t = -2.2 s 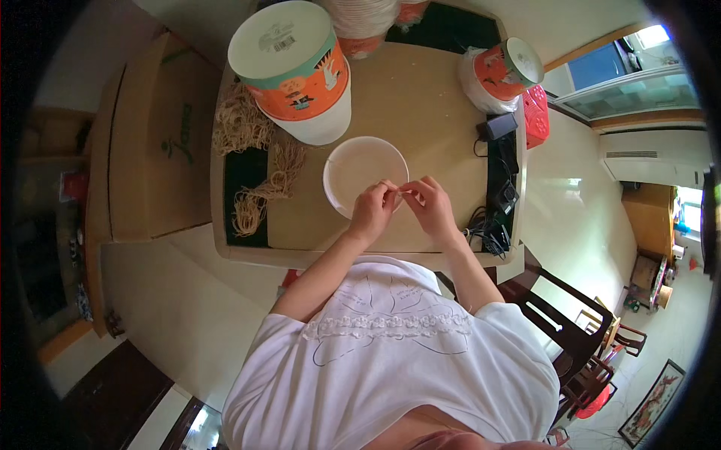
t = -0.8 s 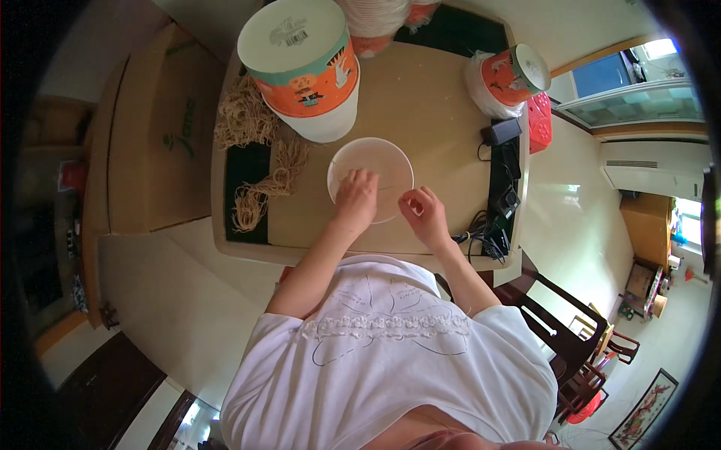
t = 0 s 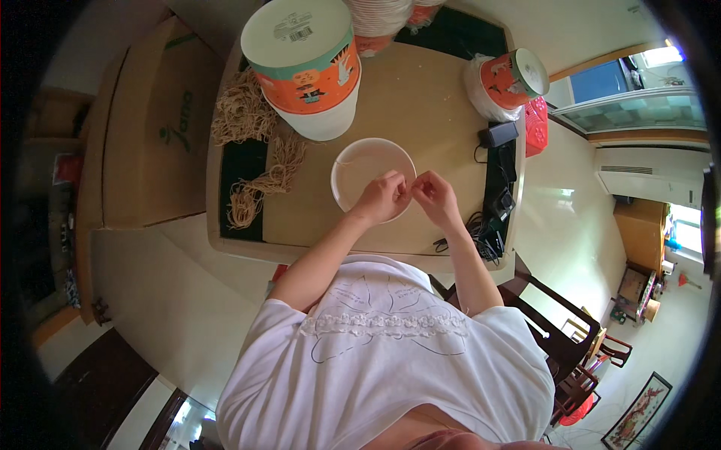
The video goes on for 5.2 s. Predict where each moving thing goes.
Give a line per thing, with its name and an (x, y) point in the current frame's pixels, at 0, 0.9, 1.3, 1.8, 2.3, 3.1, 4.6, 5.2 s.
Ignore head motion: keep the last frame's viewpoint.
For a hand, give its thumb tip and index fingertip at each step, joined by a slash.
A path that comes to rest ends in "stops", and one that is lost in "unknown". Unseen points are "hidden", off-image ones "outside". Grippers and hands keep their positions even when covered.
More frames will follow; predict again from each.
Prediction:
orange and green paper bucket: (373, 179) (372, 188) (378, 190) (372, 193) (365, 191) (356, 194) stops
piece of tan twine: (410, 188) (401, 200) (404, 208) (410, 207) (405, 200) (392, 200) stops
left hand: (409, 194)/(403, 188) (399, 195)/(399, 204) (406, 205)/(402, 211) (406, 204)/(402, 206) (404, 203)/(401, 203) (391, 194)/(391, 197) (385, 197)/(385, 198) (390, 197)/(386, 193)
right hand: (411, 190)/(414, 190) (406, 205)/(407, 200) (408, 214)/(408, 207) (413, 214)/(414, 209) (410, 204)/(413, 203) (398, 206)/(400, 200) stops

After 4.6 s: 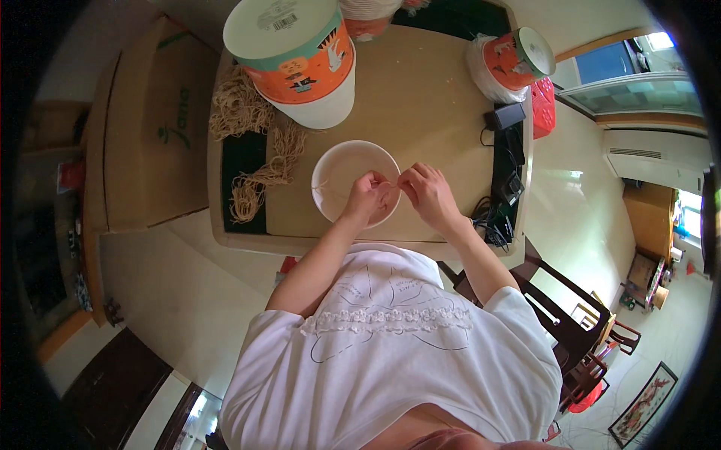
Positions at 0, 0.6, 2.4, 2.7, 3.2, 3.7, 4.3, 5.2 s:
piece of tan twine: (390, 184) (391, 185) (391, 182) (396, 186) (400, 185) stops

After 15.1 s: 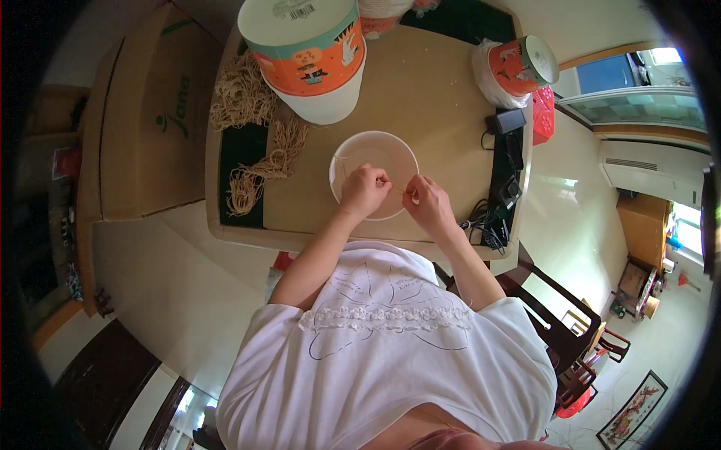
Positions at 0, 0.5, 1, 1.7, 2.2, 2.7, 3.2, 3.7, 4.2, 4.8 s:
orange and green paper bucket: (373, 174) (366, 170) (361, 181) (363, 187) (359, 191) (363, 188) (360, 188) stops
piece of tan twine: (395, 188) (403, 188) (399, 191) (395, 187) (389, 189) (398, 185) (395, 186) (395, 187) (393, 188) (377, 188)
left hand: (389, 184)/(384, 184) (402, 187)/(399, 188) (393, 187)/(391, 183) (389, 190)/(384, 188) (378, 193)/(375, 190) (394, 185)/(394, 190) (393, 190)/(393, 188) (392, 191)/(388, 185) (397, 197)/(387, 183) (371, 190)/(367, 188)
right hand: (408, 196)/(411, 191) (399, 194)/(415, 164) (401, 195)/(412, 166) (406, 194)/(404, 177) (403, 195)/(400, 182) (406, 197)/(405, 182) (400, 195)/(403, 184) (403, 193)/(405, 187) (407, 193)/(411, 188) (395, 194)/(396, 190)

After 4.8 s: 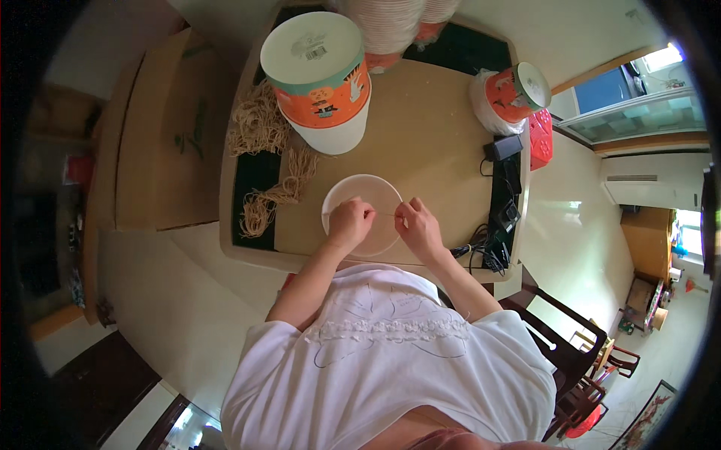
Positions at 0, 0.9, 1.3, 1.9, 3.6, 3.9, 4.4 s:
orange and green paper bucket: (363, 214) (375, 192) (411, 172) (490, 47) (514, 91) stops
piece of tan twine: (383, 214) (387, 208) (407, 169) hidden hidden hidden hidden
left hand: (377, 215)/(373, 213) (415, 212)/(421, 197) (396, 187)/(399, 177) (361, 219)/(361, 209) (373, 218)/(372, 211) (371, 218)/(370, 211) (339, 189)/(337, 182)
right hand: (400, 220)/(400, 215) (421, 219)/(414, 220) (449, 183)/(452, 183) (526, 65)/(525, 61) (540, 90)/(547, 77) (526, 103)/(529, 87) (514, 101)/(523, 79)

